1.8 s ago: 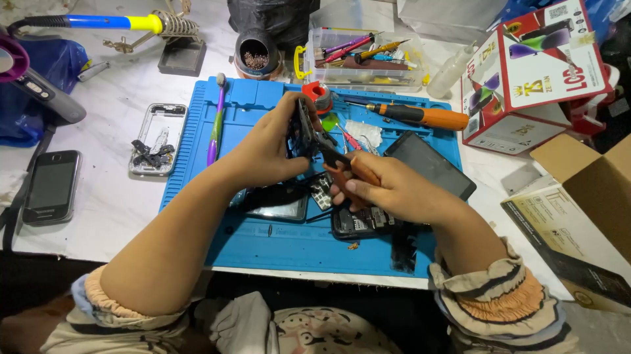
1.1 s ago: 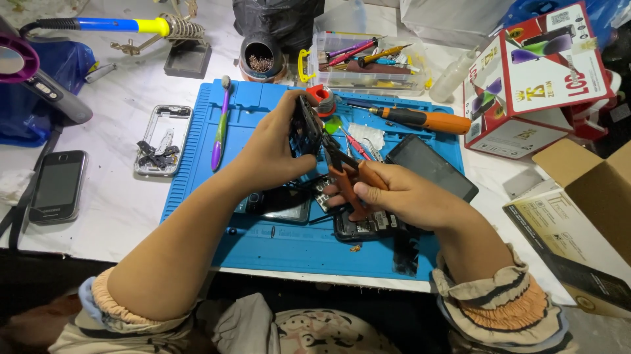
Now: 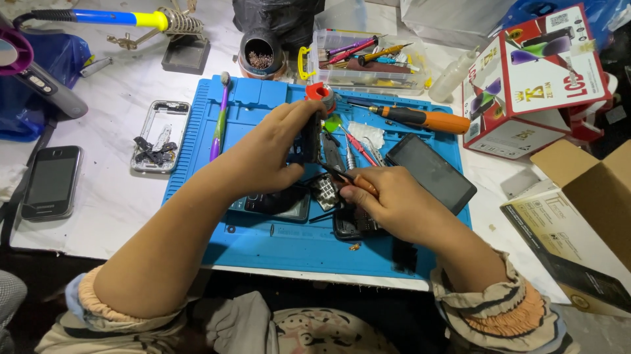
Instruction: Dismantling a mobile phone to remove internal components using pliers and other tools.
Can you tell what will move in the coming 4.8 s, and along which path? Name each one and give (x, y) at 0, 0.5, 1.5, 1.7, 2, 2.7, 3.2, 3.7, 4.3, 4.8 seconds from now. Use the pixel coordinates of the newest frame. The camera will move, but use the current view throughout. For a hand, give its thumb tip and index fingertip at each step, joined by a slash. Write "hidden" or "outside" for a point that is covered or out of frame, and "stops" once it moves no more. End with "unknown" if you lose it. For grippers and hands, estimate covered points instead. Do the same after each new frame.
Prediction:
orange-handled cutting pliers: (353, 180) (353, 184) (350, 194) (348, 199) (346, 203) (372, 150) (359, 158) (366, 145) (420, 103) (393, 107)
black plastic phone frame: (311, 140) (313, 148) (320, 154) (326, 156) (330, 164) (308, 115) (328, 139) (323, 143) (314, 147) (304, 146)
green circuit board with white keypad side: hidden hidden hidden hidden hidden hidden hidden (341, 141) (358, 135) (341, 136)
left hand: (292, 164)/(326, 105) (296, 169)/(337, 110) (309, 189)/(353, 132) (321, 198)/(360, 143) (329, 209)/(360, 148) (325, 142)/(311, 79) (349, 162)/(338, 111) (335, 162)/(339, 109) (324, 162)/(334, 135) (316, 137)/(324, 99)
right hand: (342, 186)/(350, 199) (347, 194)/(374, 214) (355, 200)/(353, 226) (358, 203)/(350, 231) (356, 207)/(350, 240) (374, 164)/(344, 151) (341, 164)/(332, 134) (347, 160)/(345, 130) (397, 128)/(392, 113) (366, 124)/(375, 112)

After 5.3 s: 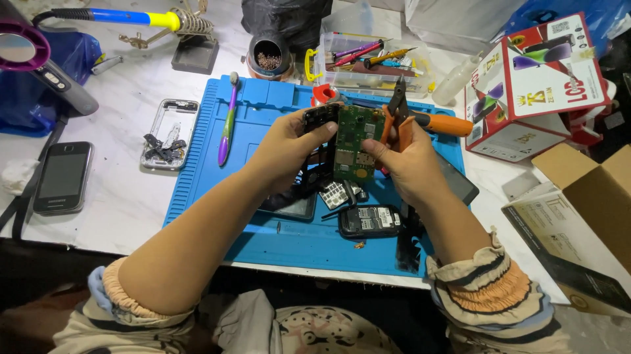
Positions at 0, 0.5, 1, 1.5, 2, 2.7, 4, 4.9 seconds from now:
orange-handled cutting pliers: (398, 114) (424, 105) (412, 114) (405, 117) (400, 121) (401, 121) (413, 153) (413, 146)
black plastic phone frame: (319, 146) (321, 145) (317, 142) (320, 170) (308, 187) stops
green circuit board with white keypad side: (359, 143) (385, 135) (373, 150) (368, 155) (366, 156) (366, 158) (379, 149) (382, 141)
small LCD screen: hidden hidden hidden hidden hidden hidden (362, 153) (345, 147)
left hand: (338, 130)/(343, 113) (334, 119)/(338, 120) (316, 108)/(326, 113) (306, 110)/(331, 101) (306, 105)/(328, 100) (297, 97)/(314, 102) (360, 181)/(341, 171) (339, 141)/(351, 127)
right hand: (359, 139)/(370, 119) (394, 128)/(397, 115) (390, 145)/(391, 128) (374, 143)/(380, 126) (369, 143)/(376, 128) (375, 148)/(380, 118) (382, 136)/(383, 144) (386, 131)/(384, 125)

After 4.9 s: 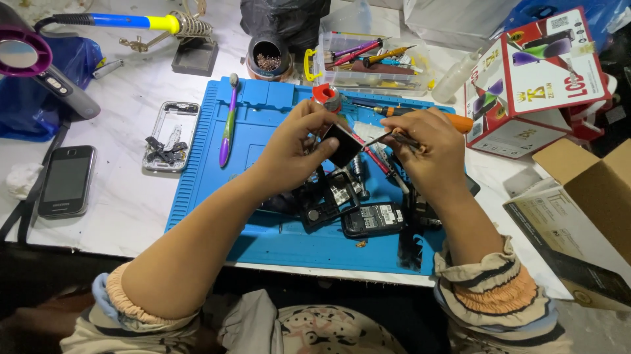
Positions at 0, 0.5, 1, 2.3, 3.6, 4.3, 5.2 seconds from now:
orange-handled cutting pliers: (410, 143) (415, 133) (435, 121) outside (554, 288) (587, 231) outside
green circuit board with white keypad side: (380, 139) (371, 129) (386, 119) outside (579, 249) hidden outside
small LCD screen: (342, 146) (343, 148) (333, 126) (318, 125) (320, 132) (322, 134) (318, 130)
left hand: (337, 139)/(348, 126) (345, 147)/(350, 151) (323, 119)/(327, 121) (307, 118)/(314, 99) (310, 122)/(318, 107) (311, 125)/(324, 111) (308, 121)/(319, 108)
right hand: (383, 128)/(381, 122) (393, 126)/(395, 129) (398, 115)/(404, 126) outside (573, 310)/(556, 285) (583, 240)/(576, 247) outside

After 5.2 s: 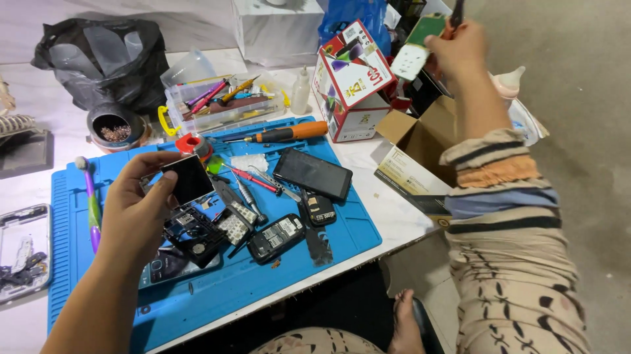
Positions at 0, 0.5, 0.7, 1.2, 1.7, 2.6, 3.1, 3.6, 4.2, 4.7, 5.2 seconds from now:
orange-handled cutting pliers: (455, 22) (406, 18) (364, 33) hidden hidden hidden hidden (423, 144) (325, 196) (309, 187) (308, 191)
black plastic phone frame: (193, 234) (193, 234) (193, 234) (193, 234) (193, 234) (193, 234) (193, 234) (163, 214) (173, 196) (184, 203) (184, 203)
green circuit board with white keypad side: (418, 47) (369, 66) (346, 74) (350, 89) hidden hidden hidden hidden hidden hidden hidden
small LCD screen: (187, 179) (176, 188) (172, 198) (174, 198) (175, 198) (200, 194) (211, 189) (166, 158) (162, 148) (179, 170) (175, 175)
red and white LCD box: (353, 84) (348, 81) (347, 86) (354, 89) (339, 80) (352, 73) (354, 81) stops
left hand: (172, 175)/(180, 159) (161, 182)/(167, 163) (159, 189)/(162, 172) (162, 191)/(167, 171) (160, 192)/(166, 173) (169, 188)/(171, 164) (201, 205)/(174, 176) (143, 175)/(134, 152) (140, 163)/(129, 146) (175, 186)/(157, 161) (166, 166)/(160, 146)
right hand: (427, 39)/(440, 32) (385, 28)/(390, 37) (352, 64)/(342, 48) (357, 75)/(358, 78) (353, 107)/(355, 93) (387, 106)/(386, 93) unknown

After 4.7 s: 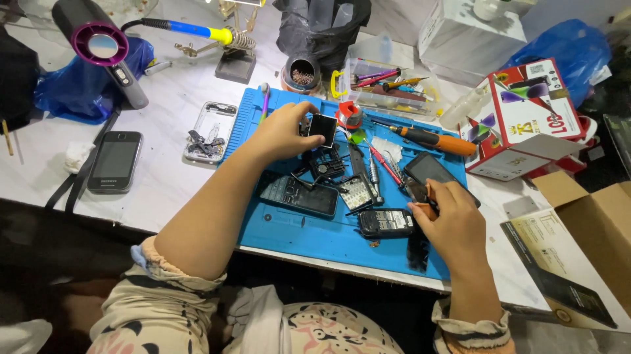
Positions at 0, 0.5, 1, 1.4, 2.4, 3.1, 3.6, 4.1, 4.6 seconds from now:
black plastic phone frame: (323, 161) (323, 161) (323, 161) (323, 161) (323, 161) (323, 161) (323, 161) (327, 134) (351, 118)
blue plastic bag: (564, 55) (564, 55) (564, 55) (564, 55) outside (244, 286) (266, 270) (276, 273) (287, 274)
left hand: (323, 140)/(317, 114) (326, 121)/(331, 103) (313, 114)/(322, 67) (316, 112)/(325, 89) (346, 113)/(362, 92) (193, 298)/(196, 327) (254, 297)/(254, 324) (251, 282)/(259, 301) (270, 281)/(274, 300)
right hand: (411, 205)/(427, 183) (412, 206)/(430, 203) (430, 189)/(446, 180) (617, 30)/(619, 33) outside (293, 276)/(291, 270) (284, 168)/(297, 128) (328, 142)/(321, 128) (356, 115)/(353, 98)

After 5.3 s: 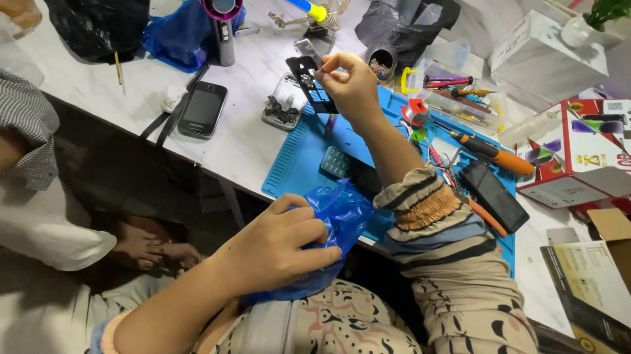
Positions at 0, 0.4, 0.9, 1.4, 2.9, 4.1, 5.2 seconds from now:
black plastic phone frame: (312, 85) (295, 100) stops
small LCD screen: (310, 51) (310, 52) (358, 214) hidden hidden hidden hidden
blue plastic bag: (330, 226) (318, 222) (331, 236) (336, 235) (308, 231) (313, 228) (338, 245)
left hand: (334, 240)/(334, 252) (317, 230)/(321, 246) (334, 232)/(327, 242) (370, 272)/(373, 286) (365, 217)/(354, 217) (387, 311)/(343, 271) (323, 283)/(296, 251)
right hand: (317, 75)/(325, 76) (312, 82)/(318, 85) (398, 198)/(383, 205) (350, 258)/(356, 272) (409, 224)/(410, 213) (347, 242)/(346, 245) (401, 219)/(399, 198)

